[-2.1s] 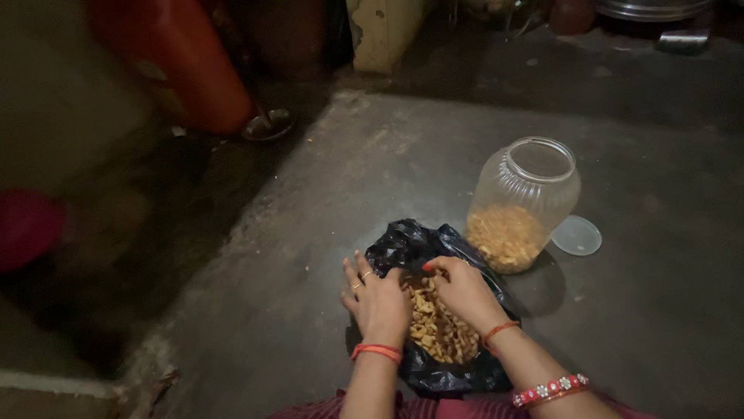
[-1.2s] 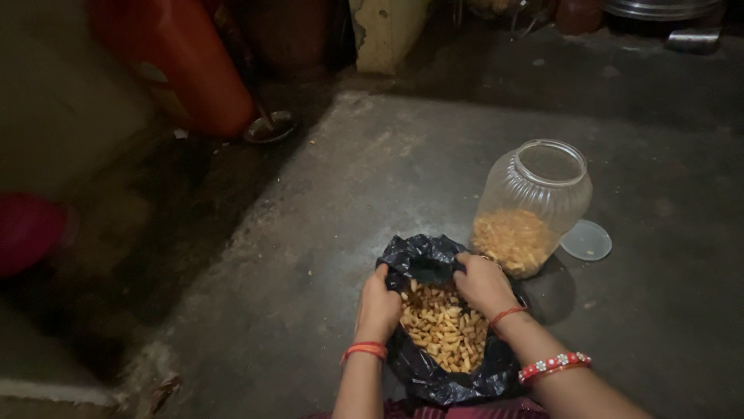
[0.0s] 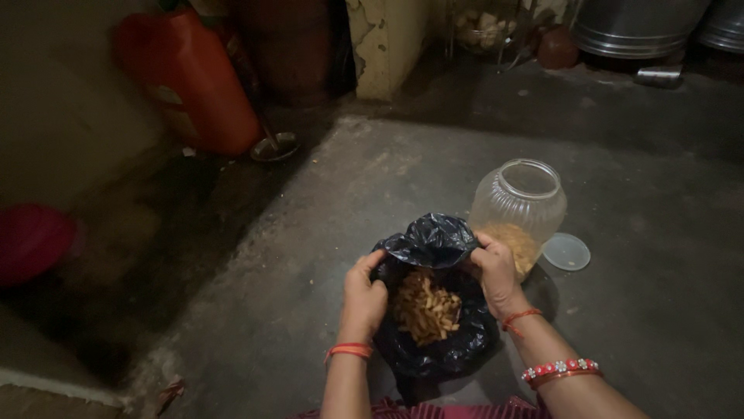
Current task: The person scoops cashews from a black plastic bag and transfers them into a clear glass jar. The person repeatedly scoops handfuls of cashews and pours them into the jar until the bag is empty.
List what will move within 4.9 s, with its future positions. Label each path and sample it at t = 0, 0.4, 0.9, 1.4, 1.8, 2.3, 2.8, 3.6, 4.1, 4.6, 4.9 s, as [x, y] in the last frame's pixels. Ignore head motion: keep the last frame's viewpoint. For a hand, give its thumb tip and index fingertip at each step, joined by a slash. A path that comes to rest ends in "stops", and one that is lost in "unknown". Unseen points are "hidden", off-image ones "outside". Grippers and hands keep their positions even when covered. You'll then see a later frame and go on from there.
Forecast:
left hand: [376, 281]/[386, 249] [374, 293]/[361, 255] [394, 327]/[391, 298] [417, 319]/[404, 296] [409, 299]/[391, 294] [408, 298]/[398, 301] [398, 299]/[397, 297] [385, 293]/[406, 276] [388, 285]/[402, 269] [389, 284]/[396, 267] [389, 278]/[399, 261]
right hand: [468, 251]/[454, 235] [445, 266]/[452, 232] [448, 346]/[440, 287] [438, 347]/[440, 290] [434, 319]/[431, 280] [423, 313]/[430, 286] [414, 297]/[424, 280] [429, 273]/[420, 278] [433, 270]/[416, 270] stops

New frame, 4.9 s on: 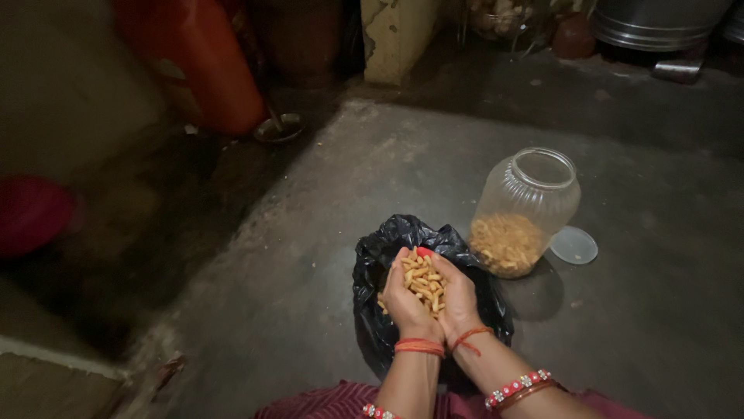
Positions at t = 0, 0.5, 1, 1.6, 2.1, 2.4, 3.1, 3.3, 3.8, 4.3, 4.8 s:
double handful of cashews: [423, 280] [432, 280] [433, 283] [433, 282] [433, 278] [440, 272] [448, 250] [456, 241] [526, 173] [569, 138] [570, 142]
left hand: [395, 264]/[406, 246] [406, 259]/[417, 243] [408, 263]/[416, 246] [406, 260]/[418, 241] [405, 252]/[419, 234] [414, 248]/[428, 230] [413, 228]/[434, 203] [421, 217]/[442, 195] [497, 140]/[513, 122] [544, 105]/[561, 92] [545, 112]/[559, 109]
right hand: [436, 258]/[420, 251] [441, 257]/[428, 247] [441, 258]/[427, 252] [443, 254]/[428, 245] [444, 248]/[430, 242] [450, 243]/[435, 240] [464, 217]/[453, 210] [476, 208]/[464, 201] [550, 137]/[532, 132] [594, 106]/[578, 104] [599, 113]/[585, 115]

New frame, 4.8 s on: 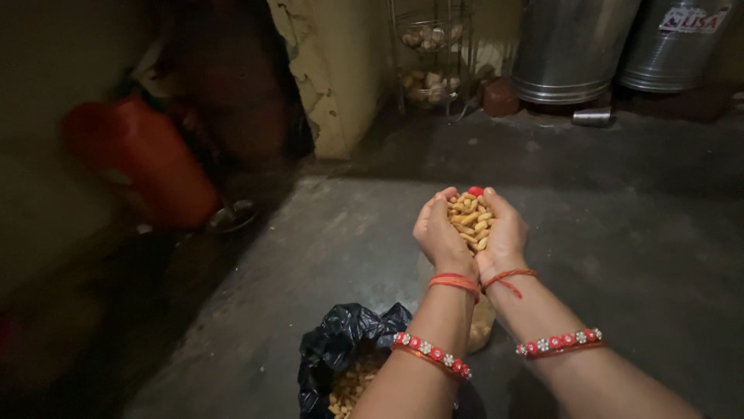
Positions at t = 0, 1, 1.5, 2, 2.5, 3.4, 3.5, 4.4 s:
left hand: [439, 196]/[452, 192] [441, 194]/[460, 204] [444, 191]/[459, 208] [445, 191]/[462, 211] [435, 194]/[458, 210] [413, 199]/[455, 211] stops
right hand: [490, 190]/[479, 193] [495, 191]/[485, 199] [494, 189]/[481, 200] [489, 190]/[478, 202] [495, 192]/[476, 205] [505, 192]/[483, 205] [507, 193]/[485, 205] [495, 195]/[480, 202]

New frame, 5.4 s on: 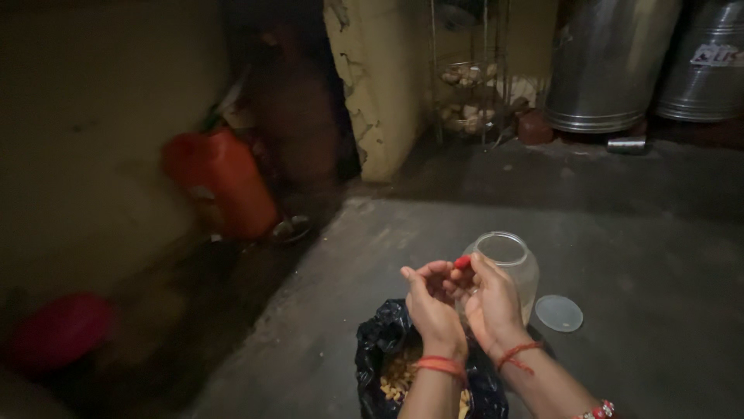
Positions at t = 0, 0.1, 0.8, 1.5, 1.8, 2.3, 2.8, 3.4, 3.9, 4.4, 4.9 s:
black plastic bag: [401, 363] [401, 363] [401, 363] [401, 363] [401, 363] [401, 363] [412, 398] [413, 397] [420, 390] [417, 393] [414, 389]
left hand: [403, 270]/[442, 269] [396, 284]/[435, 280] [377, 347]/[404, 349] [365, 361]/[398, 355] [346, 357]/[383, 346] [342, 358]/[378, 345] [388, 392]/[373, 384] outside/[380, 397] [387, 414]/[373, 393] [385, 416]/[371, 403] outside/[391, 409]
right hand: [478, 255]/[464, 262] [471, 266]/[458, 273] [427, 333]/[418, 338] [392, 395]/[373, 372] [419, 413]/[392, 360] [422, 411]/[400, 357] [429, 415]/[423, 374] [440, 410]/[440, 380] [453, 418]/[452, 370] [461, 410]/[470, 368] [457, 400]/[461, 374]

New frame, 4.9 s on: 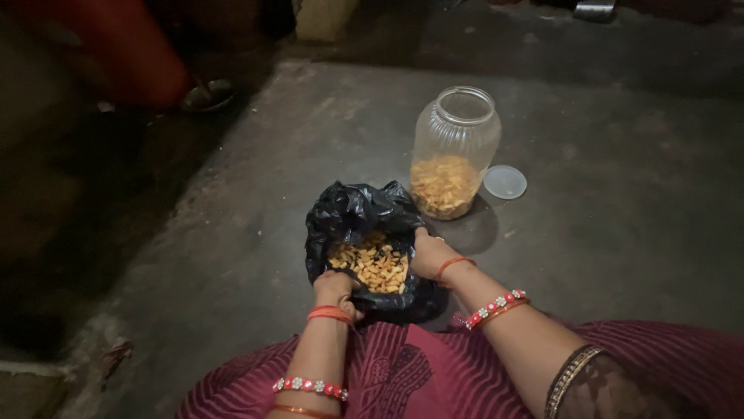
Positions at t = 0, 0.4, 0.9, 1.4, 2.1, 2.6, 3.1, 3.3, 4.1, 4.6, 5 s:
black plastic bag: [372, 253] [369, 233] [374, 227] [370, 252] [366, 248] [363, 245] [366, 245] [367, 248] [370, 247] [372, 249] [376, 250]
left hand: [356, 282]/[349, 272] [349, 265]/[336, 250] [350, 250]/[335, 230] [340, 266]/[324, 254] [354, 266]/[344, 229] [338, 245]/[324, 236] [333, 247]/[310, 224] [333, 242]/[312, 229] [335, 238]/[321, 236] stops
right hand: [415, 257]/[420, 235] [407, 244]/[411, 221] [414, 224]/[403, 204] [399, 240]/[393, 225] [384, 232]/[354, 197] [372, 221]/[366, 204] [345, 251]/[358, 214] [343, 254]/[355, 226] [341, 263]/[336, 238] [345, 255]/[340, 239] [347, 225]/[349, 237]

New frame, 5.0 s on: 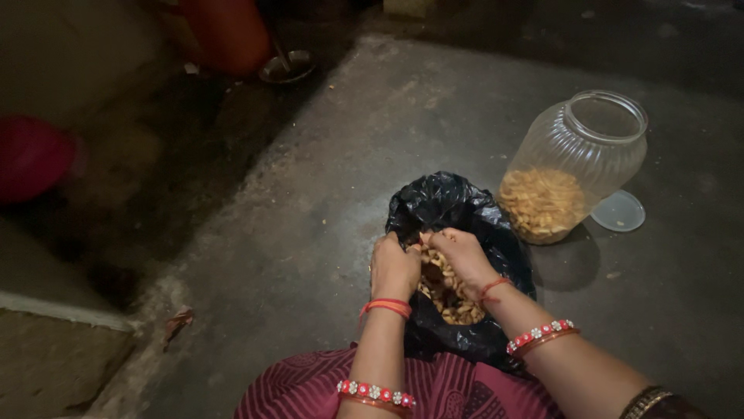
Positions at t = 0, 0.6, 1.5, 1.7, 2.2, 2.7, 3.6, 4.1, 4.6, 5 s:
black plastic bag: [458, 270] [461, 266] [458, 269] [455, 267] [447, 263] [447, 263] [457, 269] [465, 260] [463, 251] [463, 250]
small handful of cashews: [437, 263] [444, 259] [453, 255] [451, 252] [445, 257] [441, 254] [477, 191] [615, 79] [643, 65] [655, 50]
left hand: [416, 247]/[400, 241] [420, 243]/[404, 240] [425, 239]/[402, 224] [424, 239]/[400, 221] [414, 219]/[397, 202] [403, 210]/[389, 194] [405, 200]/[401, 187] [408, 194]/[404, 182] [403, 184]/[399, 171] [402, 183]/[396, 169]
right hand: [428, 236]/[429, 249] [435, 229]/[425, 244] [439, 242]/[435, 248] [437, 241]/[435, 247] [435, 232]/[429, 234] [431, 225]/[422, 230] [468, 153]/[461, 161] [623, 26]/[613, 37] [637, 31]/[633, 35] [631, 34]/[625, 35]

